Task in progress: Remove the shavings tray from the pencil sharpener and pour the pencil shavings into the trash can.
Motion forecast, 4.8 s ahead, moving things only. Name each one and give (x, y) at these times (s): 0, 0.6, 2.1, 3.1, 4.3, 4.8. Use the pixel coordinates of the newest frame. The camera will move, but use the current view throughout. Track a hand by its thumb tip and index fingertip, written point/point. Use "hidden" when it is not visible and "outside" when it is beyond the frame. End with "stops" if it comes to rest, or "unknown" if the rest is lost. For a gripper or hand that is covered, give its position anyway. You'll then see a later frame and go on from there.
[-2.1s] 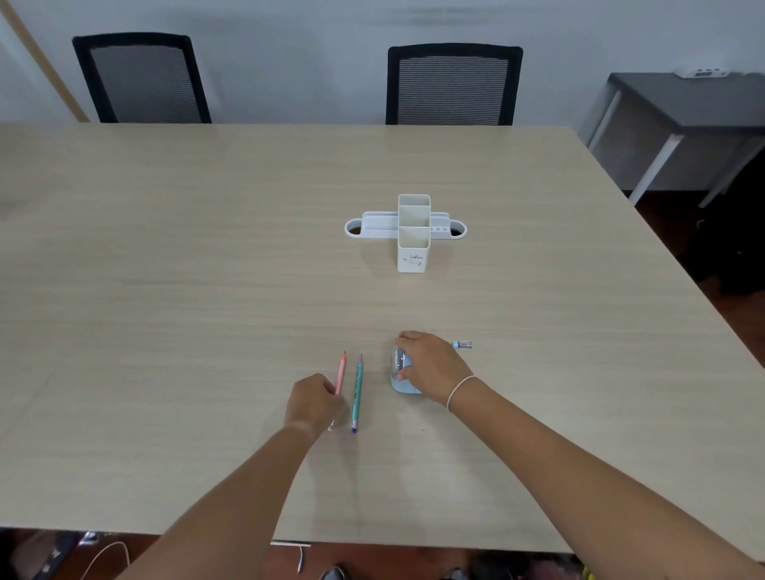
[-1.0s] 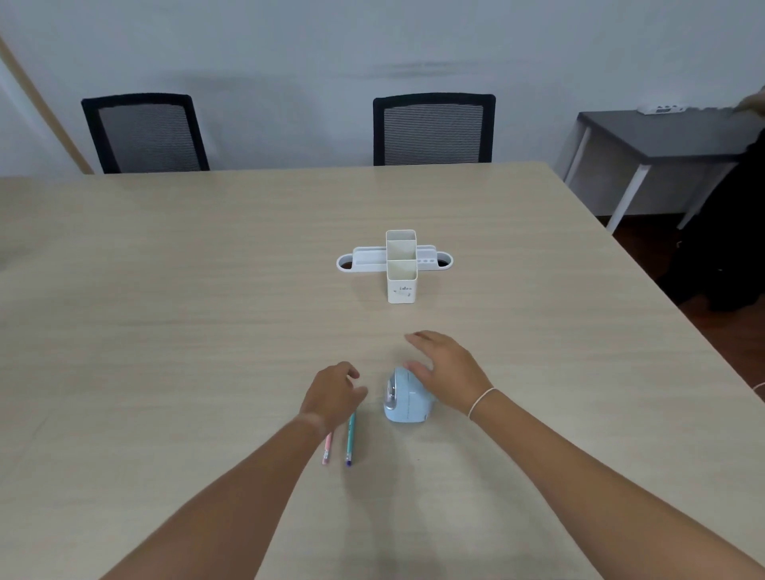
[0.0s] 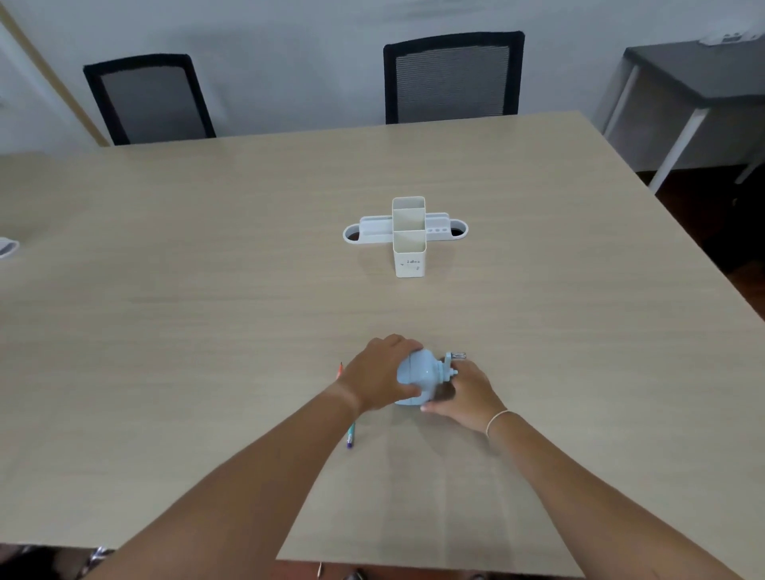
clear shavings tray: (440, 392) (442, 392) outside outside outside outside
left hand: (419, 387)/(420, 344) (418, 386)/(420, 344) (667, 466)/(677, 416) outside outside outside
right hand: (418, 410)/(426, 384) (422, 408)/(427, 379) (763, 542)/outside outside outside outside

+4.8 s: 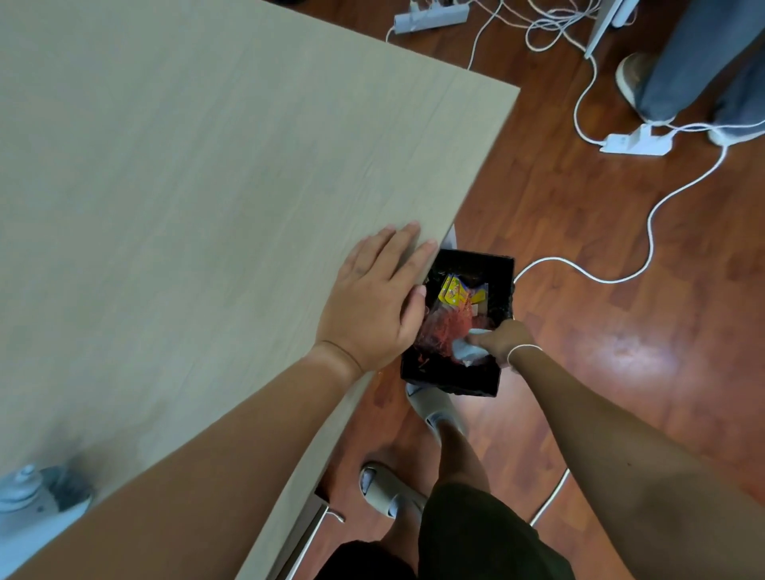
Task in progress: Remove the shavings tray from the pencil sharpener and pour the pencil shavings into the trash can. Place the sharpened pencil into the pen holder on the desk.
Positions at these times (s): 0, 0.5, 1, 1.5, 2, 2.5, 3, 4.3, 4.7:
clear shavings tray: (471, 347) (511, 299) (350, 207) (60, 384) (63, 451) (62, 478) (62, 486) hidden hidden
left hand: (418, 286)/(425, 244) (417, 288)/(419, 241) (179, 257)/(181, 187) outside outside outside outside outside outside
right hand: (467, 336)/(488, 350) (526, 337)/(528, 306) (379, 253)/(368, 184) (115, 391)/(50, 364) (113, 445)/(55, 436) (84, 496)/(35, 464) (43, 549)/(51, 474) outside outside

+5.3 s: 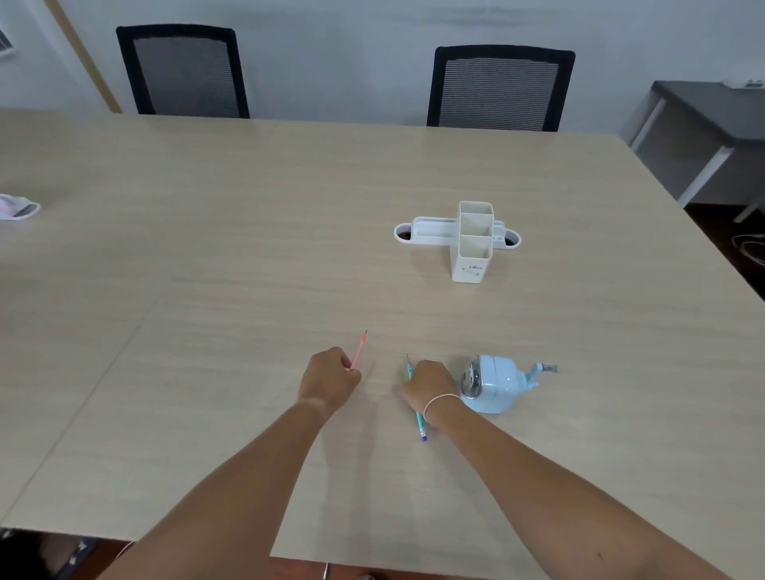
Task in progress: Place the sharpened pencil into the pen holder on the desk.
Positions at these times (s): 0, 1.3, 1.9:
pink pencil: (355, 360) (476, 212) (473, 228)
teal pencil: (416, 399) (498, 221) (475, 244)
left hand: (349, 372)/(350, 371) (468, 227)/(469, 224) (469, 238)/(466, 235)
right hand: (420, 377)/(417, 381) (501, 226)/(497, 228) (500, 243)/(497, 244)

